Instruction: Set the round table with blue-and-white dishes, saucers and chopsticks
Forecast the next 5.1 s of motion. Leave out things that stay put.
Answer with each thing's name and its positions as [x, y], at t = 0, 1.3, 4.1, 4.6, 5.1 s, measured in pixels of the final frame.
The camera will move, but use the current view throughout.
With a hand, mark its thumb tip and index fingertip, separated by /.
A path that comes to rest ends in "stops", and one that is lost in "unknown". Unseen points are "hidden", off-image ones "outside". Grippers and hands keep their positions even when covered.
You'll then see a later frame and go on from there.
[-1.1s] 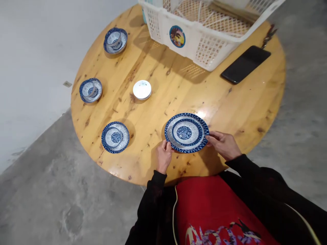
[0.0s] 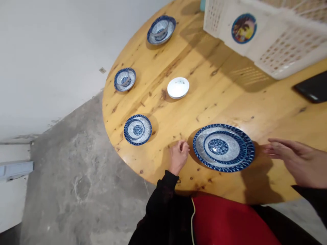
small white saucer: [178, 87] [177, 87] hidden hidden [268, 139]
small white saucer: hidden hidden [177, 88] [173, 116] [167, 139]
left hand: [185, 143]/[189, 144] [168, 94]/[166, 87] [170, 95]/[168, 89] [169, 123]/[165, 114] [163, 145]/[162, 140]
right hand: [265, 143]/[265, 142] [186, 90]/[185, 87] [187, 90]/[190, 92] [183, 118]/[182, 116] [177, 139]/[175, 138]

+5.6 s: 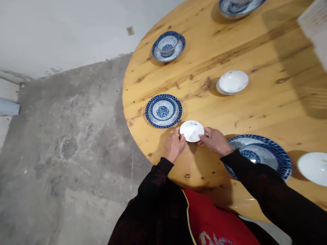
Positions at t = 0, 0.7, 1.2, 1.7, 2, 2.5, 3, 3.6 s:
left hand: [182, 135]/[182, 129] [173, 142]/[173, 138] [171, 181]/[172, 177] [155, 206]/[156, 195] [136, 192]/[139, 182] [104, 160]/[111, 156] [105, 145]/[110, 144] [106, 108]/[111, 111]
right hand: [199, 136]/[197, 134] [206, 151]/[205, 146] [204, 219]/[200, 209] unknown

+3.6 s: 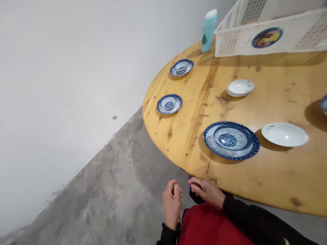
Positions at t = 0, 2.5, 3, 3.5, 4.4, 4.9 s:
small white saucer: [241, 86] [227, 81] [201, 104] [187, 120] stops
left hand: [177, 183]/[178, 182] [172, 109]/[175, 111] [187, 109]/[189, 111] [180, 120]/[177, 122] [172, 120]/[169, 124] [158, 113]/[157, 118]
right hand: [190, 186]/[188, 187] [234, 81]/[234, 88] [207, 106]/[205, 109] [191, 122]/[194, 125] [188, 122]/[191, 125] [178, 127]/[179, 130]

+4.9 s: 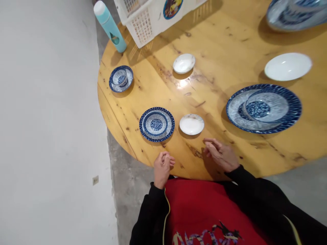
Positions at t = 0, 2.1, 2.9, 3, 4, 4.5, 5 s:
small white saucer: [184, 64] hidden [137, 104] [137, 104] [132, 100] stops
left hand: [170, 152]/[170, 155] [128, 109]/[130, 111] [129, 104]/[130, 105] [130, 104]/[130, 105] [124, 104]/[124, 105] [132, 101]/[131, 102] [131, 103]/[130, 103]

